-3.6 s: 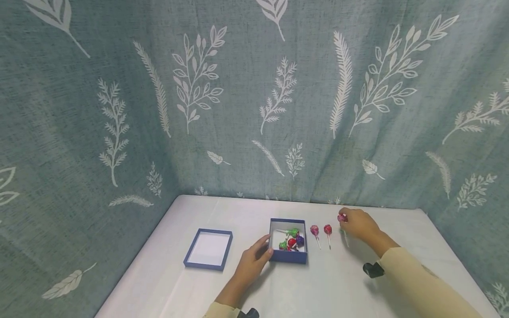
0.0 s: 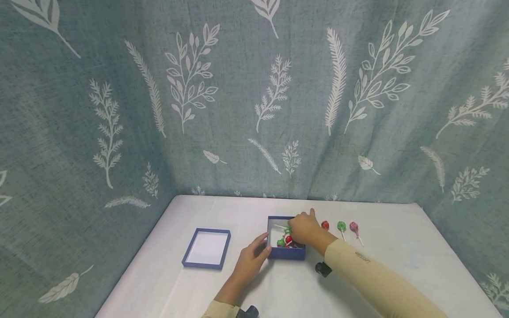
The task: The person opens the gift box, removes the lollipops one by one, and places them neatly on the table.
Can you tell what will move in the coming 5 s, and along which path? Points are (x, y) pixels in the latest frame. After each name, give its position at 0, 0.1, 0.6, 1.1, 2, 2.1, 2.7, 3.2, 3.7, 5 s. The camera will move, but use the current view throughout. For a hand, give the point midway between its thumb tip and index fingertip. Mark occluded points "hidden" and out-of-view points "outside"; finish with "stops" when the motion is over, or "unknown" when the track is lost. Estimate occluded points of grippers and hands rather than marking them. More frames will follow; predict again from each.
green lollipop: (288, 231) (287, 232) (288, 228) (294, 219) (330, 266) (330, 266) (337, 252) (357, 233) (369, 226) (369, 228)
right hand: (285, 230) (285, 230) (282, 228) (287, 218) (311, 235) (313, 249) (327, 255) (343, 233) (355, 225) (363, 225)

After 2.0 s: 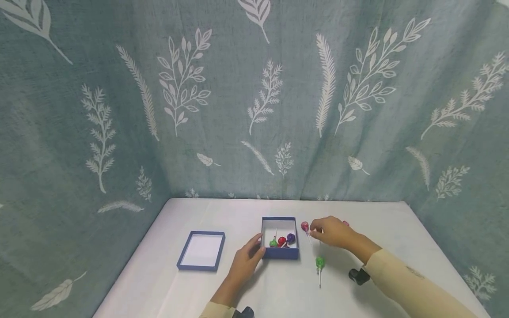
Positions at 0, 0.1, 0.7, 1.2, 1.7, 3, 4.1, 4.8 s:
green lollipop: (321, 263) (321, 263) (329, 250) (347, 232) (359, 224) stops
right hand: (304, 235) (306, 248) (319, 253) (334, 232) (346, 223) (353, 223) (312, 224) (269, 244)

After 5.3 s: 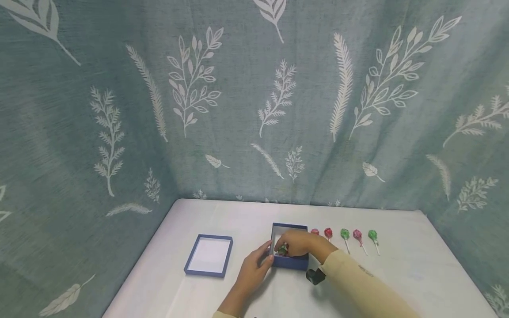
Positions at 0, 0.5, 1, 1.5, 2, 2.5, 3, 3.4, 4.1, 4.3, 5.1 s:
green lollipop: (282, 249) (278, 246) (286, 232) (306, 219) (322, 228) (321, 249) (321, 261) stops
right hand: (276, 252) (269, 248) (270, 232) (289, 216) (304, 224) (311, 247) (310, 259) (311, 263) (313, 257) (311, 254) (292, 239)

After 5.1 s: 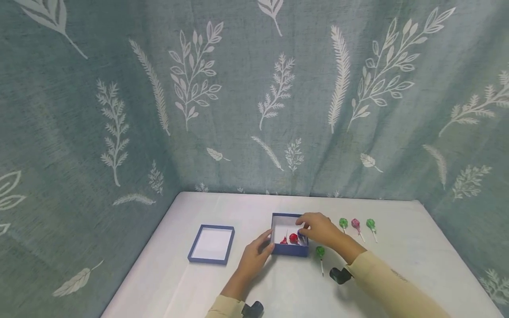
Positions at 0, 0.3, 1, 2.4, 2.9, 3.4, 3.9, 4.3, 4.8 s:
purple lollipop: (301, 235) hidden hidden (325, 230) (334, 241) (343, 243) (340, 245) stops
right hand: (291, 228) (285, 235) (286, 233) (316, 228) (327, 239) (331, 238) (326, 240) (327, 244) (326, 245)

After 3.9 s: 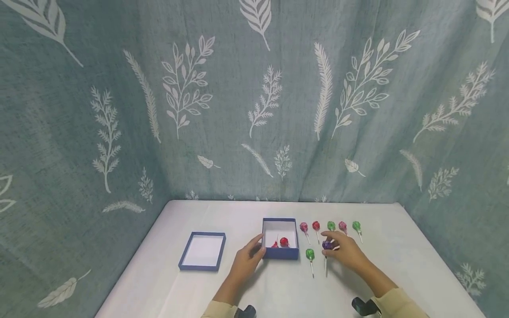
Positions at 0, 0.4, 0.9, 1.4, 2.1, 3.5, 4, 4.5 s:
right hand: (315, 241) (316, 245) (315, 247) (314, 249) (314, 250) (286, 228) (274, 237) (278, 243)

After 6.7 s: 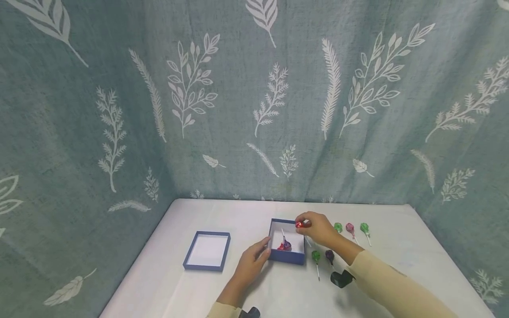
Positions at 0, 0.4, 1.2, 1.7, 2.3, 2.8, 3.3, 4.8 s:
red lollipop: (301, 224) (315, 230) (336, 244) (345, 254) (345, 256) (346, 260) (346, 260) hidden
purple lollipop: (287, 246) (287, 246) (287, 246) (287, 246) (287, 246) (287, 246) (287, 246) (288, 232)
right hand: (289, 225) (304, 230) (327, 242) (335, 252) (336, 255) (335, 249) (301, 235) (277, 233)

